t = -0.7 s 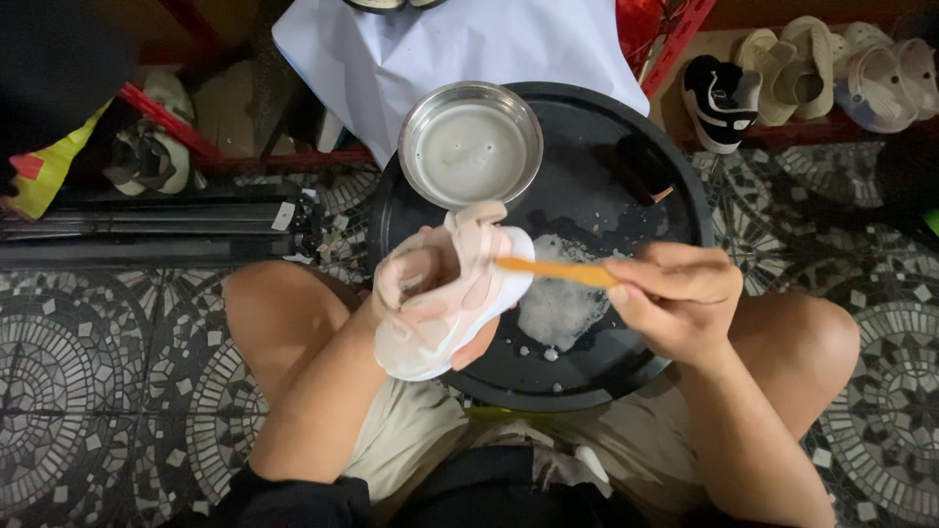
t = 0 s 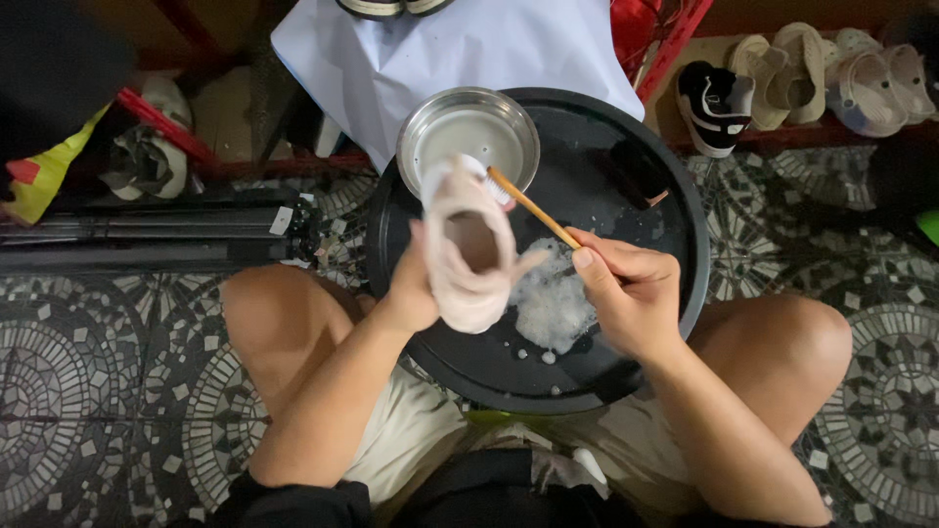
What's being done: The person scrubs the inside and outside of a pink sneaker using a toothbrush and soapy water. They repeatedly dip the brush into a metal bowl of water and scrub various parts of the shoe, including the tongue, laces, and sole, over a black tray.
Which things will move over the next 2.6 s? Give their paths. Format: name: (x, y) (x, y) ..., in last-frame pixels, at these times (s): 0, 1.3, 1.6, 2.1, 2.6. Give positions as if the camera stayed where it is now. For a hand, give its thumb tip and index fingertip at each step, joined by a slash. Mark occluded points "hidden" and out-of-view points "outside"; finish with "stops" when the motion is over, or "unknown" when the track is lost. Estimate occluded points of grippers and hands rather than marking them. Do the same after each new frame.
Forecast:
pink sneaker with white sole: (468, 249) (535, 262) (531, 265) (533, 239) (526, 226)
orange toothbrush: (541, 216) (590, 245) (574, 234) (579, 220) (563, 238)
left hand: (447, 241)/(508, 246) (507, 265)/(518, 237) (506, 273)/(533, 244) (508, 265)/(516, 210) (514, 261)/(518, 225)
right hand: (576, 251)/(578, 229) (636, 259)/(640, 243) (628, 242)/(628, 230) (623, 249)/(622, 230) (614, 256)/(607, 237)

